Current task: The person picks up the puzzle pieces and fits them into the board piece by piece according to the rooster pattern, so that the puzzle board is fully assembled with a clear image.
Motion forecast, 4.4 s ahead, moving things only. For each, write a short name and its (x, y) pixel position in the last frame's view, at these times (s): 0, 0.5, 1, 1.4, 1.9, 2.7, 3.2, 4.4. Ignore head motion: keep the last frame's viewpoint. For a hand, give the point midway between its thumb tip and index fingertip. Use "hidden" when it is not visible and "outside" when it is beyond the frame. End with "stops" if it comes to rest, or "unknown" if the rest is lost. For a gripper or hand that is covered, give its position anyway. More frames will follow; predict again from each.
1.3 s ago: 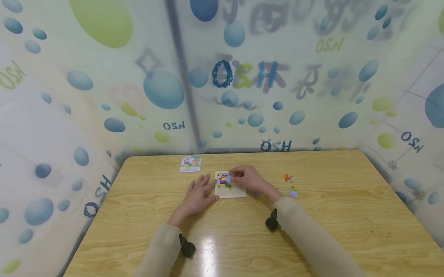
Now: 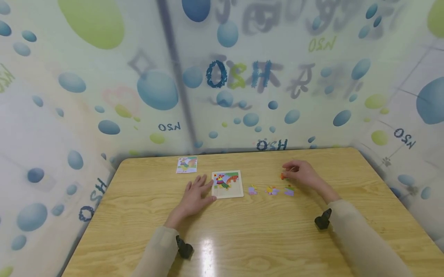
orange rooster-tail puzzle piece: (284, 175) (284, 175) (284, 175) (280, 175) (255, 176) (231, 183) stops
right hand: (280, 171) (280, 174) (279, 176) (276, 175) (251, 175) (229, 181) stops

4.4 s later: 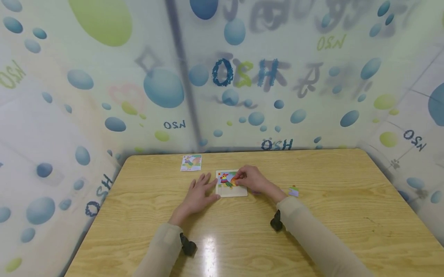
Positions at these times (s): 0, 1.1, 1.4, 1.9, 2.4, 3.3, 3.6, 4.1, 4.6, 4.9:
lavender corner puzzle piece: hidden (256, 189) (256, 188) (255, 189) (242, 186) (223, 189) stops
right hand: (231, 181) (253, 187) (253, 188) (252, 185) (239, 183) (221, 185) (220, 186) stops

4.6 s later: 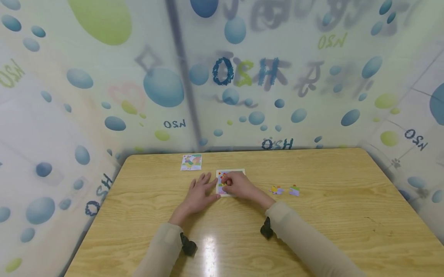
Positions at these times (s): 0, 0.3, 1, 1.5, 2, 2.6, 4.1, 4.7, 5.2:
right hand: (219, 187) (219, 187) (218, 187) (219, 188) (219, 188) (219, 187) (271, 189) (270, 188) (265, 186)

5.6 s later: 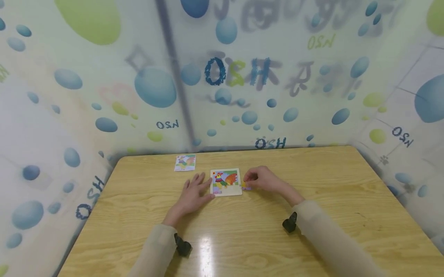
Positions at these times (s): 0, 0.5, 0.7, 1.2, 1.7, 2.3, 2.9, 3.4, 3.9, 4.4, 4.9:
yellow and lavender puzzle piece: (247, 187) (230, 187) (226, 188) stops
right hand: (242, 184) (227, 185) (223, 187) (221, 188) (220, 189) (221, 188) (252, 181) (275, 181) (284, 186) (283, 187) (279, 185)

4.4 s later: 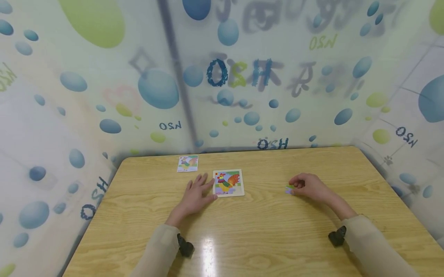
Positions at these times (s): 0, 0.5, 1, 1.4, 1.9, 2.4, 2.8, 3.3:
green and lavender puzzle piece: (290, 189) (285, 190) (262, 186) (240, 187) (235, 189) (235, 189) (235, 189) hidden
right hand: (286, 188) (281, 186) (259, 181) (238, 183) (233, 186) stops

